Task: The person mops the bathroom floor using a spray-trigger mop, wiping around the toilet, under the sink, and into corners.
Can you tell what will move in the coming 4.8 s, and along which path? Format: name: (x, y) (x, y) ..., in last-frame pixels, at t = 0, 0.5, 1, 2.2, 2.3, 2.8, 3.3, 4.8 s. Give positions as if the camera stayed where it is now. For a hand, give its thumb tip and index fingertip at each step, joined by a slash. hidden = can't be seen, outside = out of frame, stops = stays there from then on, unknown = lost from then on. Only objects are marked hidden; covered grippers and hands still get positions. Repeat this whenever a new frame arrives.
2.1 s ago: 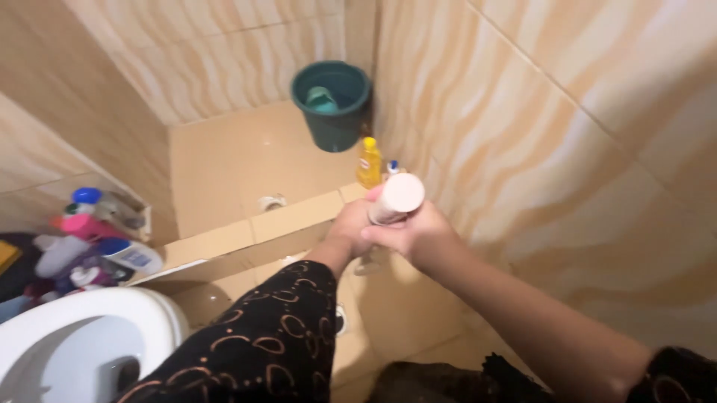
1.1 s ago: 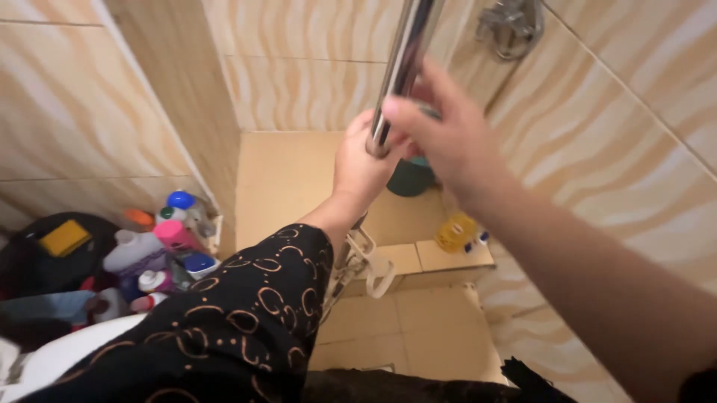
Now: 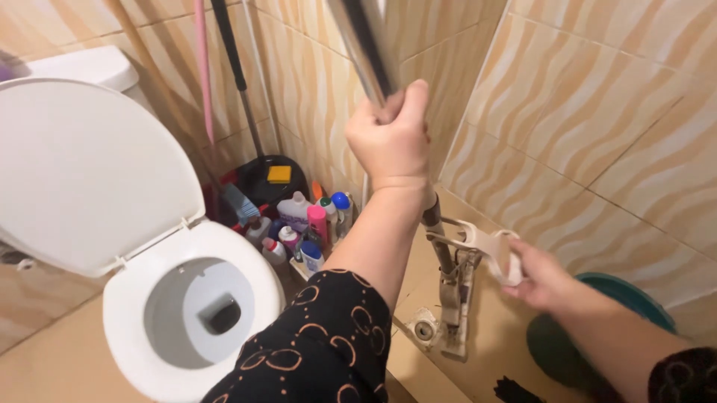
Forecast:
metal-handled squeeze mop with beige lever: (417, 174) (365, 201) (356, 215) (439, 213) (441, 213) (454, 210) (449, 212) (449, 221)
left hand: (417, 83)/(414, 100) (341, 134)/(337, 142) (282, 138)/(284, 160) (436, 137)/(448, 160) (439, 137)/(448, 154) (474, 135)/(476, 165) (463, 143)/(465, 162) (456, 154)/(459, 159)
right hand: (511, 238)/(502, 245) (524, 190)/(526, 207) (551, 194)/(559, 214) (517, 178)/(536, 201) (518, 175)/(531, 197) (508, 172)/(522, 196) (504, 175)/(520, 198) (502, 181)/(521, 204)

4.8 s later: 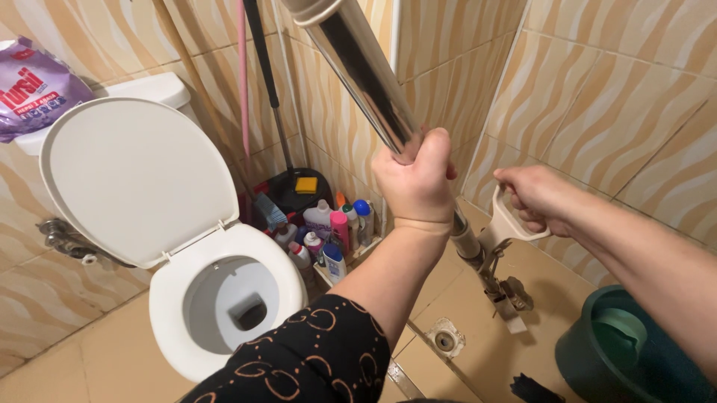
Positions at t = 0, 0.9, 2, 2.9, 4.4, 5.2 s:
metal-handled squeeze mop with beige lever: (444, 199) (426, 184) (360, 164) hidden outside outside
left hand: (436, 129)/(440, 135) (413, 101)/(420, 130) (438, 129)/(456, 118) unknown
right hand: (499, 171)/(516, 190) (551, 178)/(552, 198) (333, 76)/(359, 62) unknown

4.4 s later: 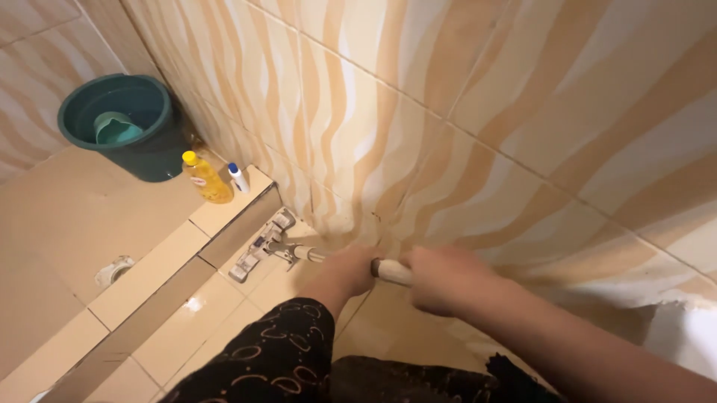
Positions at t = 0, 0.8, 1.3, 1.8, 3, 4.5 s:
metal-handled squeeze mop with beige lever: (325, 259) (302, 265) (205, 355) outside outside outside
left hand: (369, 274)/(378, 268) (350, 276)/(356, 268) (275, 343)/(286, 335) outside outside outside
right hand: (425, 291)/(405, 281) (386, 289)/(380, 282) (314, 358)/(309, 345) outside outside outside

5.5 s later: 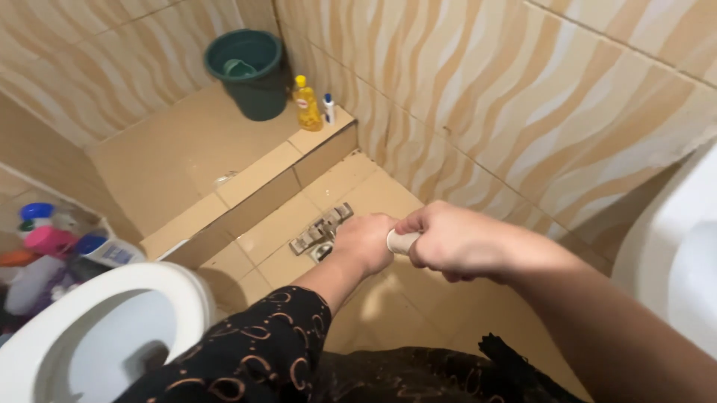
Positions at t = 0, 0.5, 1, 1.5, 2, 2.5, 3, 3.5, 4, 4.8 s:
metal-handled squeeze mop with beige lever: (350, 238) (351, 218) (345, 192) (422, 175) (433, 190) (419, 162) (372, 108) (319, 65) (227, 10) outside
left hand: (388, 247)/(400, 241) (383, 250)/(384, 251) (379, 225)/(378, 209) (455, 185)/(459, 176) (456, 218)/(461, 217) (456, 191)/(456, 183) (402, 120)/(408, 109) (344, 100)/(344, 68) (263, 7)/(268, 17) outside
right hand: (414, 254)/(392, 240) (412, 272)/(393, 247) (392, 223)/(372, 205) (478, 172)/(465, 179) (484, 219)/(472, 207) (478, 170)/(474, 165) (399, 46)/(395, 65) (300, 33)/(307, 20) outside outside

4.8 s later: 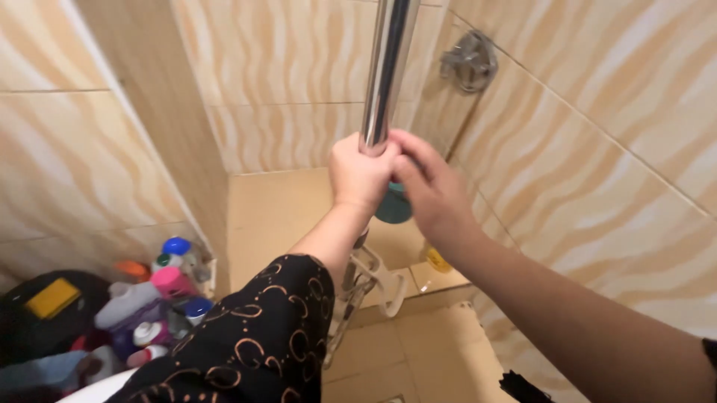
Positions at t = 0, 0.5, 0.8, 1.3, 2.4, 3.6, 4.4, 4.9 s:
metal-handled squeeze mop with beige lever: (370, 174) (318, 133) (322, 129) (319, 130) (352, 137) (360, 118) (352, 134) (351, 136)
left hand: (395, 138)/(384, 150) (321, 59)/(314, 75) (320, 44)/(321, 60) (327, 49)/(329, 62) (343, 80)/(355, 100) (358, 63)/(373, 82) (346, 79)/(357, 95) (343, 77)/(355, 93)
right hand: (401, 164)/(394, 140) (358, 197)/(362, 191) (382, 164)/(376, 177) (378, 117)/(377, 125) (371, 74)/(384, 78) (360, 88)/(377, 92) (355, 101)/(370, 105) (358, 96)/(373, 100)

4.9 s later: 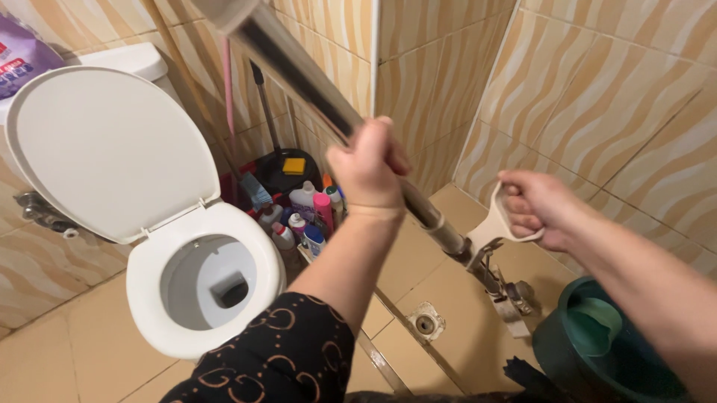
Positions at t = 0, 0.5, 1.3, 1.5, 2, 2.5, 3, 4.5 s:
metal-handled squeeze mop with beige lever: (408, 194) (346, 203) outside (108, 393) (246, 319) (282, 299) outside outside
left hand: (377, 115)/(388, 142) (267, 120)/(278, 148) (42, 322)/(72, 342) (140, 368)/(142, 369) (309, 292)/(302, 291) (317, 293)/(315, 290) (274, 392)/(277, 371) outside
right hand: (508, 175)/(519, 191) (511, 184)/(505, 190) (220, 164)/(217, 164) (166, 200)/(165, 198) (192, 221)/(193, 227) (294, 251)/(302, 230) (289, 353)/(298, 329) outside

